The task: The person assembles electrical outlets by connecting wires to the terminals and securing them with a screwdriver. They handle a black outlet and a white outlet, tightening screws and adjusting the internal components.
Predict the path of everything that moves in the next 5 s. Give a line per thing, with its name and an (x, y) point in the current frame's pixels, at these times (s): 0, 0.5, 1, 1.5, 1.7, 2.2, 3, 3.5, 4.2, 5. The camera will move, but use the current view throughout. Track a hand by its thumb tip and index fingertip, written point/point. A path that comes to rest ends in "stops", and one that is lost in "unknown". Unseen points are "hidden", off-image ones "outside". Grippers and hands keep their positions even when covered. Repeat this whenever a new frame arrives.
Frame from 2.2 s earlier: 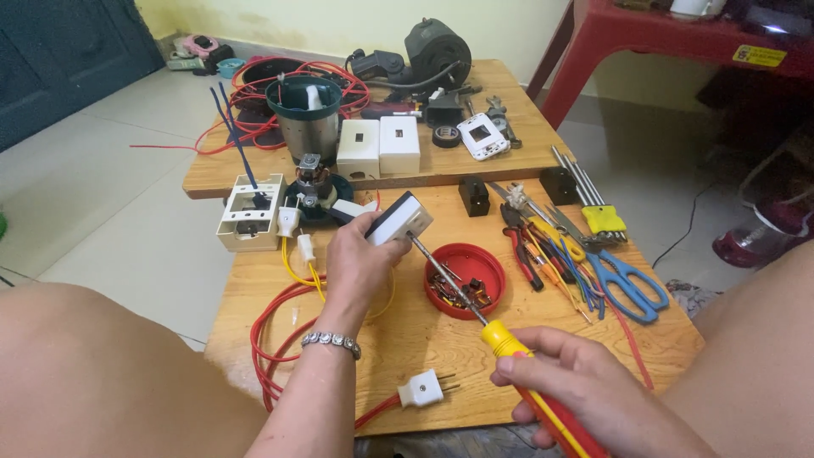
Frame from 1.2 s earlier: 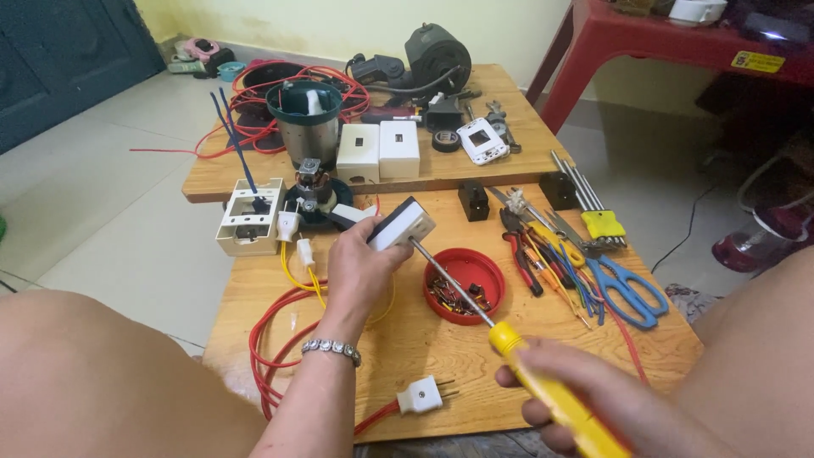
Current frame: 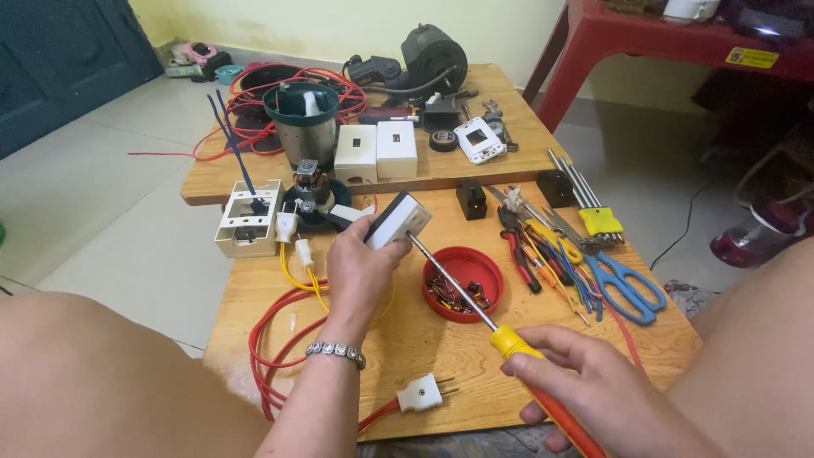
white outlet strip with black base: (396, 223) (396, 226) (398, 221) (401, 223) (402, 224) (398, 219) (401, 230) (424, 239) (428, 263) (405, 247)
yellow and red screwdriver: (515, 349) (515, 344) (505, 357) (504, 353) (498, 356) (511, 336) (467, 298) (490, 249) (493, 251) (531, 351)
left hand: (404, 247)/(379, 219) (404, 247)/(387, 221) (408, 245)/(394, 218) (408, 246)/(396, 221) (406, 250)/(397, 226) (406, 244)/(394, 218) (405, 229)/(377, 212) (407, 216)/(369, 214) (440, 263)/(420, 239) (414, 254)/(397, 225)
right hand: (518, 359)/(510, 349) (543, 331)/(489, 343) (526, 337)/(474, 365) (513, 329)/(477, 365) (490, 348)/(477, 378) (520, 307)/(489, 333) (445, 272)/(431, 281) (460, 248)/(467, 239) (464, 249)/(466, 236) (522, 372)/(534, 348)

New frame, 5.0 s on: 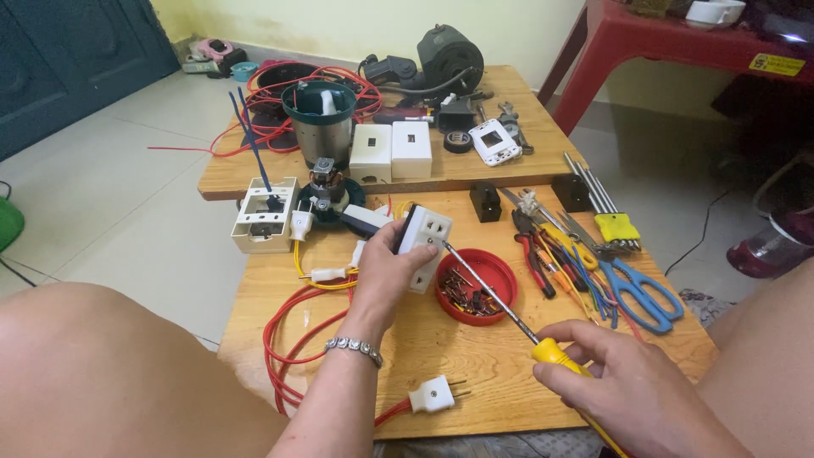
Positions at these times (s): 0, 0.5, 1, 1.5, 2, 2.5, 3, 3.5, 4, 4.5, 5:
yellow and red screwdriver: (548, 352) (543, 357) (540, 356) (535, 356) (535, 360) (533, 360) (528, 362) (533, 358) (531, 360) (533, 353) (538, 346)
right hand: (539, 373)/(551, 350) (532, 376)/(542, 355) (530, 375)/(538, 358) (541, 363)/(533, 363) (537, 357)/(529, 381) (548, 350)/(518, 375) (549, 353)/(513, 376) (558, 343)/(518, 370) (551, 346)/(524, 385) (543, 368)/(534, 362) (547, 361)/(535, 357)

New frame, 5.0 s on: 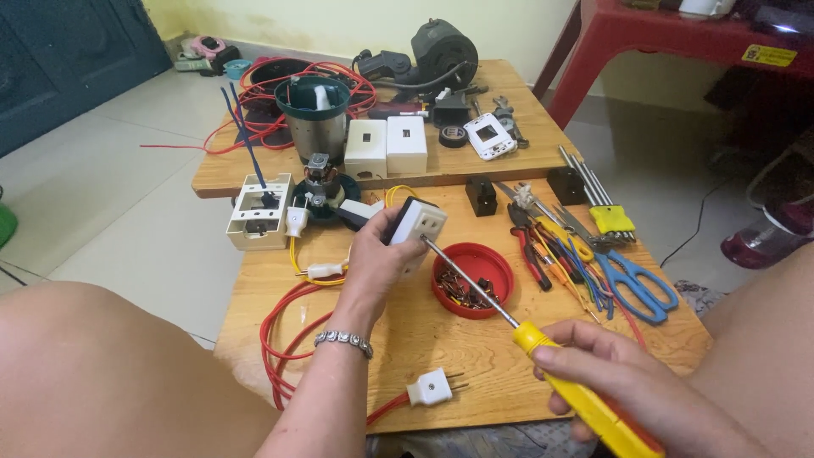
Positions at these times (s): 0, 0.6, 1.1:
yellow and red screwdriver: (534, 341) (526, 348) (517, 346)
right hand: (543, 355)/(532, 352) (535, 368)/(518, 366) (527, 369)/(513, 359)

